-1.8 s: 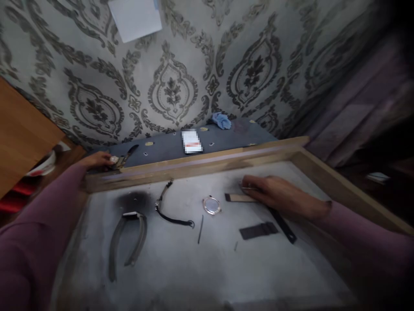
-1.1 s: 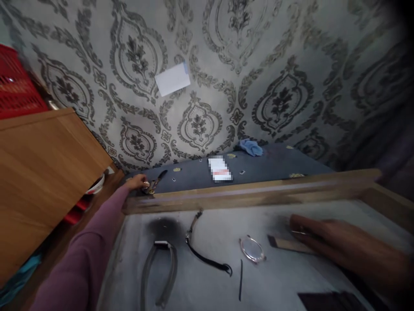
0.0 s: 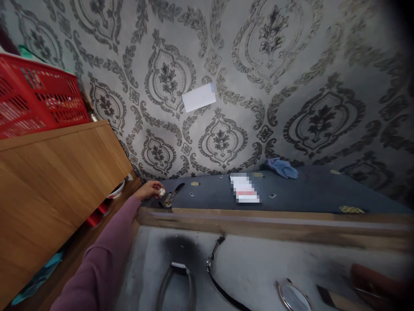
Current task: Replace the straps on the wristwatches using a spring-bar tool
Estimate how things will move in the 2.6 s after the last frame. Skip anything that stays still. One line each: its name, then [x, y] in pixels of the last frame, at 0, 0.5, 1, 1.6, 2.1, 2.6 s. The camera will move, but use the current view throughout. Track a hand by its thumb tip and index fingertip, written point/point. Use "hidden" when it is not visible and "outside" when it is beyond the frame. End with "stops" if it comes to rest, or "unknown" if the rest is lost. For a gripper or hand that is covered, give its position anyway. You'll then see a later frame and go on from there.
small gold watch case: [162, 192] [167, 190] [206, 203] [212, 218] [210, 218] [204, 222]
thin metal spring-bar tool: hidden hidden [305, 257] [224, 212] [232, 216] [226, 224]
left hand: [164, 188]/[165, 187] [169, 189]/[168, 187] [203, 205]/[205, 204] [202, 219]/[215, 221] [204, 226]/[208, 211] [208, 229]/[206, 216]

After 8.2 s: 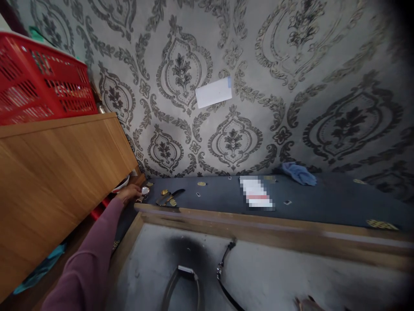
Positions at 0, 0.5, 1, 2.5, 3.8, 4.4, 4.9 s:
rose-gold watch case: [308, 306] [308, 306] [308, 306] [308, 306] outside outside outside

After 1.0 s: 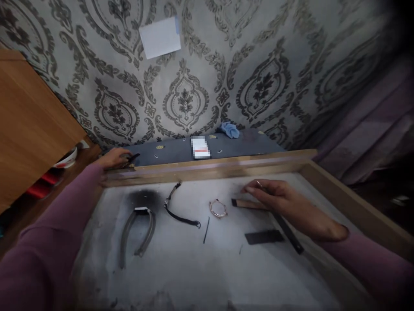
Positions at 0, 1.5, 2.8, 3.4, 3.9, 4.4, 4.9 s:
thin metal spring-bar tool: [260, 185] [264, 193] [258, 186] [265, 196] [257, 200] stops
right hand: [245, 188]/[244, 197] [253, 184]/[254, 184] [258, 190]/[251, 189] [258, 205]/[259, 206] [256, 211]/[256, 208] stops

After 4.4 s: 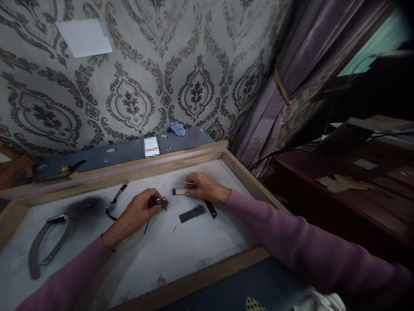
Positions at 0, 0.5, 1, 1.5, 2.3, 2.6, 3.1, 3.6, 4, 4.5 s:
leather strap with tan lining: [183, 192] [183, 192] [183, 192] [179, 192] [180, 194] [178, 193] [182, 186] [182, 189] [179, 197] [179, 202]
thin metal spring-bar tool: [190, 183] [188, 183] [186, 183] [184, 183] [181, 185] [181, 183] [182, 176] [182, 178] [181, 186] [182, 190]
left hand: [162, 205]/[162, 204] [163, 198]/[160, 197] [165, 207]/[162, 202] [167, 204]/[167, 207] [163, 196]/[160, 199] [162, 196]/[161, 200] [161, 197]/[160, 198] [162, 196]/[161, 196] [166, 199]/[163, 201] [165, 203]/[166, 204]
right hand: [188, 193]/[188, 191] [186, 194]/[186, 191] [183, 194]/[185, 192] [182, 194]/[184, 192] [174, 195]/[170, 192] [174, 194]/[169, 190] [177, 186]/[172, 182] [177, 188]/[170, 184] [175, 197]/[167, 193] [176, 202]/[170, 201]

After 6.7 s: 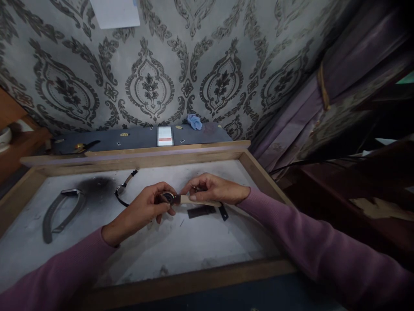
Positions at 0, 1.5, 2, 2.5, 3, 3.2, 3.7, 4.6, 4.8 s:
leather strap with tan lining: [193, 200] [185, 202] [183, 202] [181, 202] [179, 203] [179, 203] [182, 204] [178, 204] [178, 204]
thin metal spring-bar tool: [196, 188] hidden hidden hidden hidden hidden [184, 192] [177, 200] [177, 200]
right hand: [189, 200]/[181, 198] [185, 201]/[178, 203] [183, 202]/[179, 204] [181, 201]/[179, 205] [179, 204]/[177, 207] [179, 202]/[176, 202] [184, 194]/[188, 197] [183, 200]/[183, 207] [183, 200]/[185, 207]

